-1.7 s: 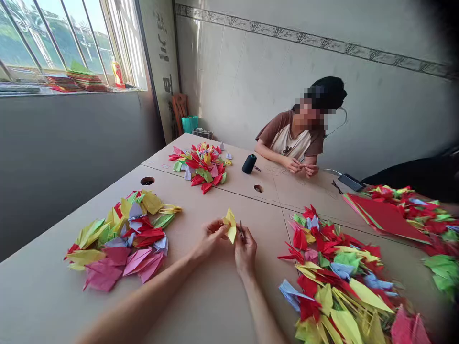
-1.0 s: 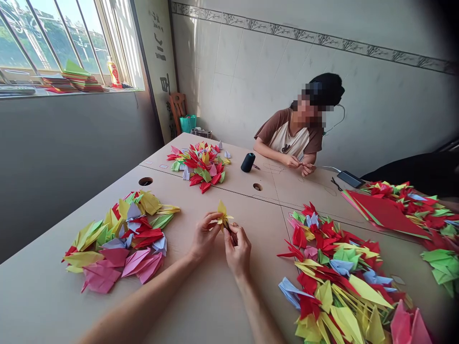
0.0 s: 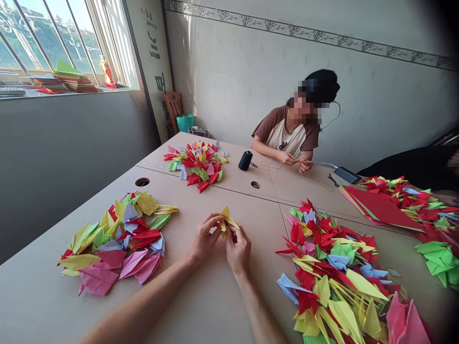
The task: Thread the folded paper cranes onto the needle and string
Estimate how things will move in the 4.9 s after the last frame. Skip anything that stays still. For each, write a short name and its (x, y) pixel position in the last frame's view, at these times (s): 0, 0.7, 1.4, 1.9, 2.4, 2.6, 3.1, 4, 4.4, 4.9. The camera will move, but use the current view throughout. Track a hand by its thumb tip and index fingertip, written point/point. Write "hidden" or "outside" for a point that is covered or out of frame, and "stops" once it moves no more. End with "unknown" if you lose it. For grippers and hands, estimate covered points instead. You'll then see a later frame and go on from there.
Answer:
yellow paper crane: (227, 219) (222, 229) (225, 217) (218, 215) (212, 213) (213, 213) (214, 213) (223, 218) (225, 218) (221, 216)
left hand: (223, 225)/(229, 219) (218, 226)/(223, 229) (223, 222)/(226, 219) (223, 221)/(222, 222) (216, 215)/(216, 215) (217, 216)/(217, 216) (218, 216)/(219, 216) (226, 224)/(224, 227) stops
right hand: (228, 228)/(226, 222) (236, 229)/(239, 224) (233, 227)/(231, 223) (230, 228)/(229, 225) (222, 232)/(221, 228) (222, 232)/(221, 229) (223, 231)/(221, 231) (227, 230)/(228, 228) (229, 231)/(231, 226) (225, 231)/(226, 225)

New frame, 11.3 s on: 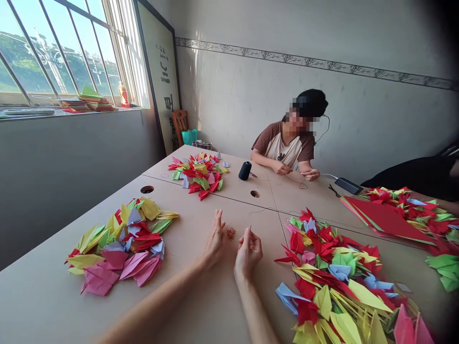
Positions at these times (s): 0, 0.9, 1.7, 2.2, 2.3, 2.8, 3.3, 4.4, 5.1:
yellow paper crane: (167, 215) hidden (235, 218) (243, 217) (244, 216) (230, 216) stops
small dark thread snips: hidden (248, 237) (253, 224) (255, 227) (255, 225) (241, 227) stops
left hand: (223, 232)/(222, 209) (183, 221)/(190, 213) (234, 221)/(237, 217) (214, 219)/(212, 201) (218, 225)/(215, 205) (230, 217)/(231, 223) (233, 221)/(234, 225) (225, 214)/(229, 225) (230, 221)/(228, 220)

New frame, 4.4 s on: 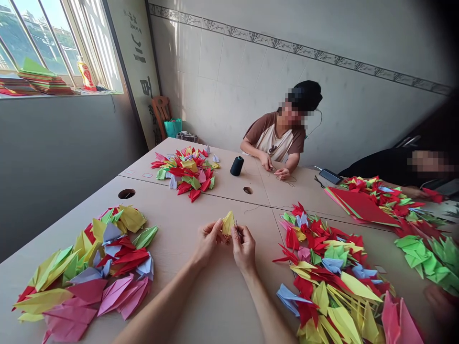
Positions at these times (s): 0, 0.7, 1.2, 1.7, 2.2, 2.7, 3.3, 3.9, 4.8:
left hand: (223, 221)/(227, 232) (228, 229)/(225, 227) (231, 230)/(230, 227) (230, 229)/(228, 225) (229, 231)/(231, 222) (231, 233)/(229, 213) (227, 230)/(231, 217) (228, 235)/(234, 224) (227, 227)/(229, 228)
right hand: (233, 229)/(231, 232) (236, 228)/(233, 225) (234, 231)/(232, 224) (233, 231)/(231, 223) (236, 228)/(235, 234) (234, 230)/(232, 235) (233, 229)/(232, 234) (234, 231)/(231, 231) (229, 233)/(228, 234)

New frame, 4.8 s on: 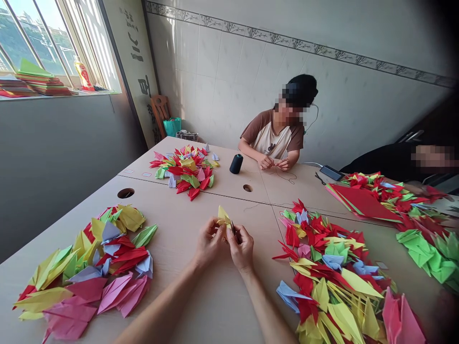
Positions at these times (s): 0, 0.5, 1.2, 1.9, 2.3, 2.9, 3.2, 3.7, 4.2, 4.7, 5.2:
left hand: (226, 225)/(228, 226) (222, 223)/(223, 222) (222, 222)/(225, 221) (223, 224)/(226, 222) (223, 224)/(226, 223) (223, 224)/(226, 223) (220, 222)/(223, 222) (216, 230)/(224, 228) (226, 227)/(226, 221) (225, 226)/(221, 211) (223, 223)/(218, 215)
right hand: (228, 230)/(227, 232) (228, 231)/(230, 224) (227, 231)/(224, 226) (228, 230)/(225, 226) (228, 230)/(225, 226) (228, 230)/(225, 227) (234, 228)/(234, 223) (230, 228)/(233, 224) (230, 227)/(232, 225) (230, 226)/(228, 229) (231, 226)/(230, 231)

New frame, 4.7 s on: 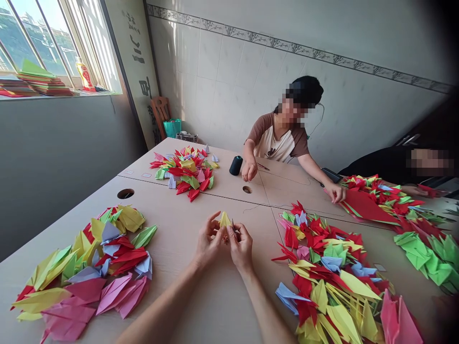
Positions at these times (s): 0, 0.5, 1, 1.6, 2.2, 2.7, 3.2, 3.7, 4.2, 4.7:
yellow paper crane: (224, 221) (225, 222) (226, 220) (223, 222) (223, 221) (224, 221) (202, 182) (199, 175) (195, 171) (193, 185)
left hand: (225, 227)/(221, 212) (223, 224)/(218, 216) (224, 227)/(227, 228) (221, 223)/(223, 223) (223, 223)/(221, 216) (226, 223)/(223, 231) (203, 183)/(204, 188) (199, 173)/(198, 170) (195, 169)/(194, 170) (183, 166)/(180, 168)

